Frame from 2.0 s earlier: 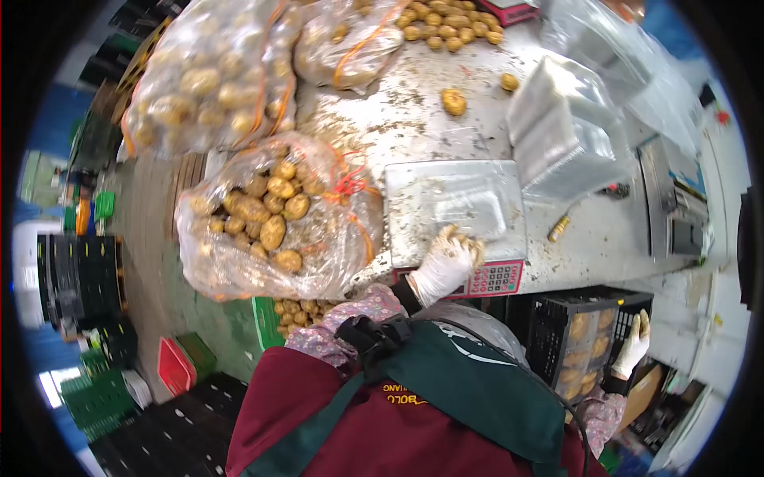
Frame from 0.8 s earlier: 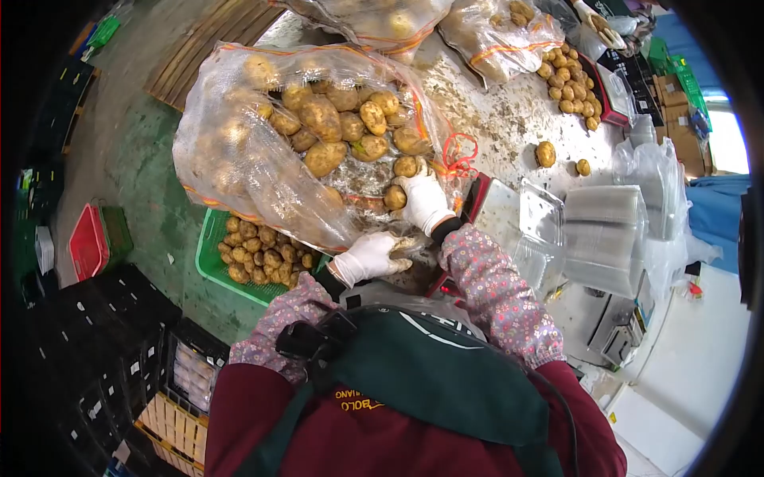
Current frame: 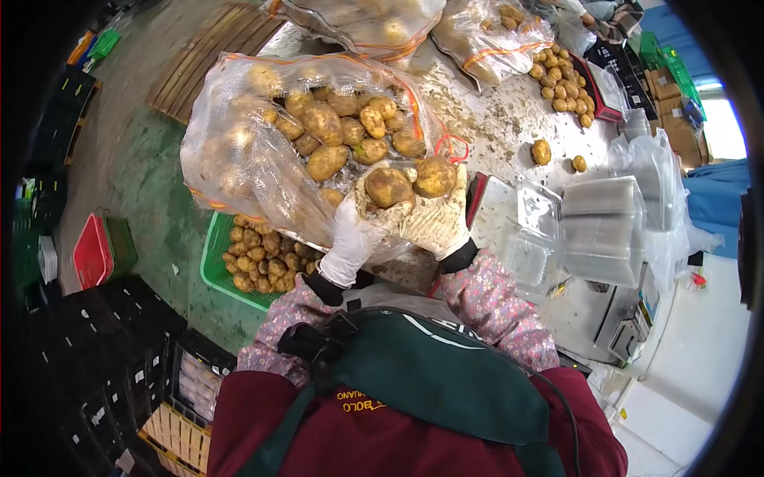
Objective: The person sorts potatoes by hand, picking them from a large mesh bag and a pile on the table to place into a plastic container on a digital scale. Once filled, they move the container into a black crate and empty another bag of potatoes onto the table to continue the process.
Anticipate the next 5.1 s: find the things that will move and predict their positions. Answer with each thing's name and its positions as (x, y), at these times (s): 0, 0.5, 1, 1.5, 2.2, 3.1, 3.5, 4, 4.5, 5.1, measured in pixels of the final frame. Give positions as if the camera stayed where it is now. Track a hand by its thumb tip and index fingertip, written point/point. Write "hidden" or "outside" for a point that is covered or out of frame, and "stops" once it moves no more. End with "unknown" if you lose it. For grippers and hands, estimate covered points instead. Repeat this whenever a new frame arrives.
small brown potato: (388, 186) (253, 246) hidden hidden hidden hidden hidden hidden hidden hidden
small round potato: (434, 176) (389, 183) (326, 222) (343, 224) (361, 221) (243, 276) hidden hidden hidden hidden
large round potato: (408, 142) (408, 142) (408, 142) (399, 148) (374, 188) (235, 238) (280, 211) (318, 194) (340, 202) (366, 211)
left hand: (406, 212)/(387, 174) (259, 257)/(241, 239) (310, 205)/(328, 201) (332, 195)/(350, 183) (354, 187)/(375, 178) (222, 244)/(224, 222) (251, 215)/(284, 197) (300, 194)/(315, 174) (313, 181)/(334, 174) (351, 189)/(362, 182)
right hand: (462, 170)/(409, 159) (369, 202)/(383, 165) (360, 182)/(367, 153) (388, 167)/(408, 140) (381, 179)/(387, 163) (394, 168)/(398, 164) (299, 216)/(299, 190) (340, 198)/(336, 177) (419, 127)/(427, 116) (404, 134)/(400, 111)

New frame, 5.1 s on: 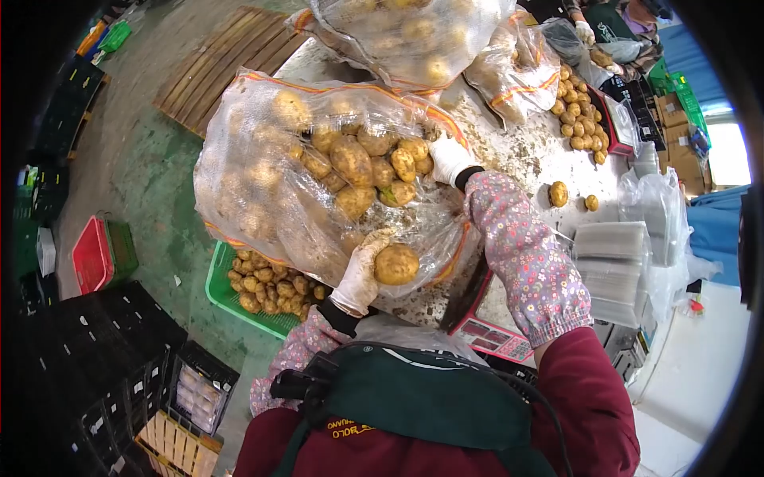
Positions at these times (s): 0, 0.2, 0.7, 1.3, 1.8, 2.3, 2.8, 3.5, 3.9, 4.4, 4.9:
clear plastic clamshell container: (550, 284) (550, 284) (550, 284) (550, 284) (550, 284) (550, 284) (550, 284) (550, 284) (550, 284) (550, 284) (569, 325)
large round potato: (396, 264) (391, 270) (403, 284) (420, 313) (378, 312) (382, 307) (375, 299) (560, 336) (555, 327) stops
oval yellow-brown potato: hidden (424, 175) (471, 221) (438, 261) (386, 253) (384, 248) (376, 236) (575, 296) (565, 306) stops
smooth yellow potato: hidden hidden (506, 203) (488, 256) (425, 269) (412, 268) (410, 259) (587, 316) (563, 332) stops
left hand: (382, 240)/(393, 232) (379, 245)/(392, 237) (397, 253)/(407, 243) (416, 271)/(437, 267) (363, 268)/(399, 261) (362, 264)/(397, 259) (353, 258)/(388, 251) (572, 313)/(575, 289) (553, 305)/(575, 287) (521, 248)/(521, 232) (566, 279)/(566, 276)
right hand: (432, 177)/(430, 151) (432, 190)/(434, 165) (525, 209)/(479, 184) (478, 277)/(470, 223) (417, 275)/(413, 248) (416, 280)/(417, 256) (433, 251)/(456, 243) (585, 312)/(593, 302) (576, 331)/(582, 321) (582, 335)/(589, 325) (590, 331)/(582, 322)

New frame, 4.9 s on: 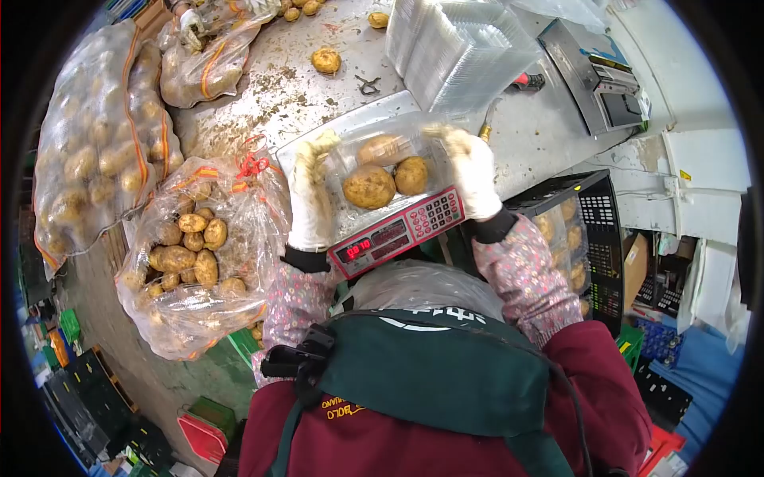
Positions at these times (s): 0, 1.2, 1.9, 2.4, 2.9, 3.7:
clear plastic clamshell container: (382, 169) (445, 189) (573, 321) (553, 313) (569, 300) hidden
clear plastic clamshell container: hidden hidden hidden (461, 49) (403, 138) (374, 148)
large round potato: (369, 186) (421, 174) (579, 309) (560, 301) hidden hidden
oval yellow-brown potato: (382, 150) (466, 184) (577, 333) hidden hidden hidden
smooth yellow potato: (412, 175) (449, 232) (557, 325) hidden hidden hidden
left hand: (305, 150)/(323, 137) (364, 153)/(373, 136) (479, 42)/(473, 37) (482, 34)/(475, 37) (398, 135)/(401, 119) (237, 310)/(221, 313)
right hand: (441, 134)/(429, 134) (532, 186)/(503, 190) (585, 325)/(576, 319) (565, 315)/(557, 329) (617, 251)/(619, 245) (237, 293)/(231, 285)

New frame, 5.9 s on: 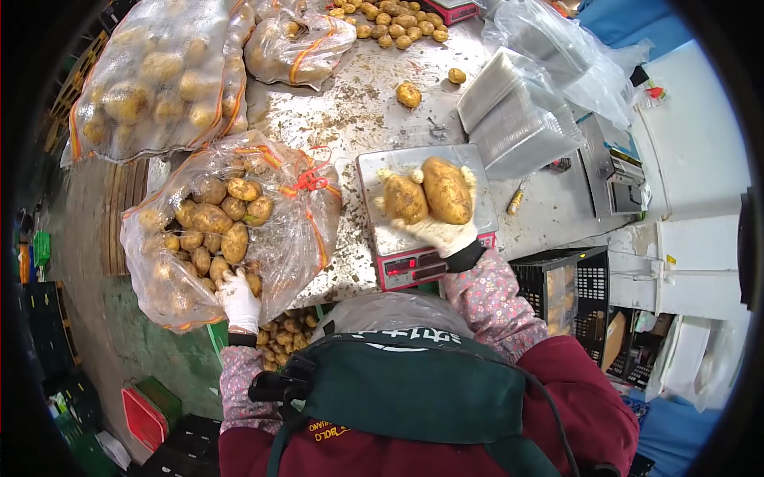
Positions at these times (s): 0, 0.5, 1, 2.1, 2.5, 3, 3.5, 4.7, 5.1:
long brown potato: (446, 190) (420, 207) (429, 207) (429, 207) (429, 207) (429, 207) (429, 207) (430, 212) (422, 209)
medium brown potato: (405, 199) (441, 195) (462, 188) (297, 280) (309, 287) (308, 248) (286, 302) (515, 224) (524, 213)
large oval yellow potato: (245, 284) (242, 292) (240, 278) (249, 286) (249, 295) (220, 327) (236, 300) (464, 192) (464, 192)
left hand: (250, 294)/(236, 267) (219, 300)/(218, 277) (213, 289)/(223, 265) (277, 293)/(226, 275) (263, 303)/(215, 284) (198, 347)/(207, 323) (207, 332)/(227, 323) (450, 219)/(440, 195) (351, 197)/(349, 184)
right hand: (474, 175)/(423, 162) (422, 195)/(433, 188) (462, 171)/(457, 164) (252, 292)/(245, 280) (269, 282)/(266, 285) (276, 234)/(273, 203) (234, 289)/(227, 292) (526, 193)/(509, 191) (545, 206)/(529, 193)

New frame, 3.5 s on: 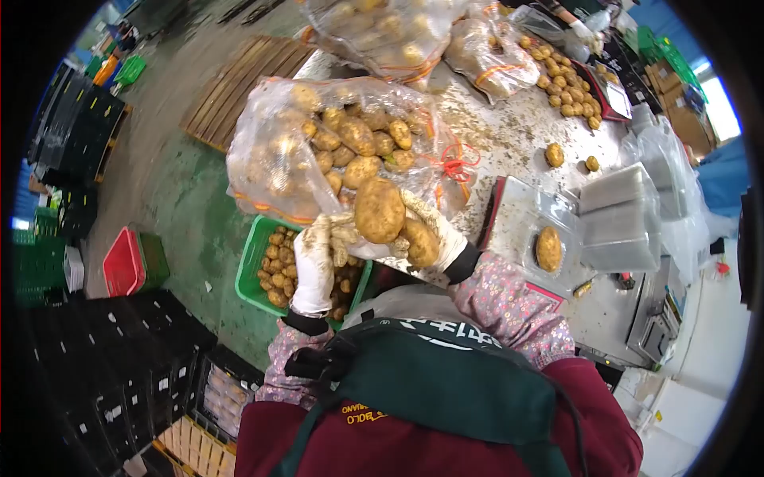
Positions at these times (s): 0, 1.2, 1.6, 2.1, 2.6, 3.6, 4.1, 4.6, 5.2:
clear plastic clamshell container: (554, 235) (554, 235) (554, 235) (554, 235) (548, 243) (546, 247) (581, 300) (562, 408) (490, 459)
long brown potato: (548, 249) (539, 252) (533, 246) (533, 246) (533, 246) (538, 240) (565, 265) (579, 405) hidden
medium brown potato: (419, 242) (590, 300) (602, 294) (595, 291) (568, 274) (564, 301) (562, 314) (565, 413) hidden
large oval yellow potato: (380, 210) (574, 251) (574, 251) (574, 251) (574, 251) (570, 248) (584, 304) (567, 429) hidden
left hand: (319, 219)/(343, 225) (552, 266)/(555, 243) (506, 200)/(510, 190) (532, 199)/(538, 184) (542, 182)/(539, 180) (521, 255)/(525, 248) (573, 266)/(572, 249) (643, 328)/(652, 316) (649, 242)/(643, 238)
right hand: (397, 199)/(373, 198) (608, 280)/(597, 272) (617, 297)/(610, 282) (600, 292)/(603, 277) (566, 286)/(580, 271) (567, 288)/(567, 282) (595, 350)/(588, 343) (576, 427)/(579, 414) (509, 469)/(505, 461)

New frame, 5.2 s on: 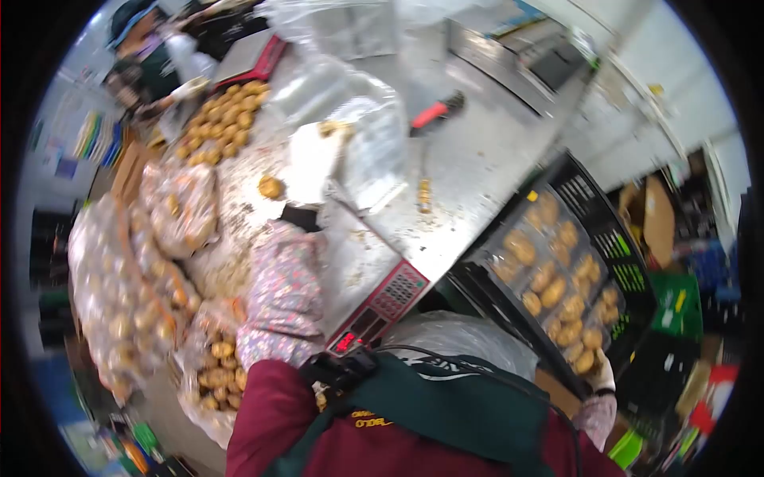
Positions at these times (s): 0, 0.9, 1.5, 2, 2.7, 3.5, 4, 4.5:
open mesh potato bag with orange stripes: (217, 370) (217, 370) (234, 379) (237, 372) (242, 376) (244, 375) (239, 389) (182, 326)
clear plastic clamshell container: (358, 137) (298, 285) stops
left hand: (340, 127)/(338, 131) (270, 354)/(245, 346) (221, 437)/(219, 433) (216, 431)/(216, 422) (244, 462)/(250, 458) (215, 431)/(226, 435) (204, 447)/(208, 446) (78, 369)/(64, 359)
right hand: (600, 349)/(589, 347) (393, 205)/(374, 189) (230, 348)/(221, 341) (407, 203)/(423, 196) (282, 296)/(284, 292) (210, 415)/(211, 412) (205, 387)/(207, 386) (148, 286)/(152, 288)

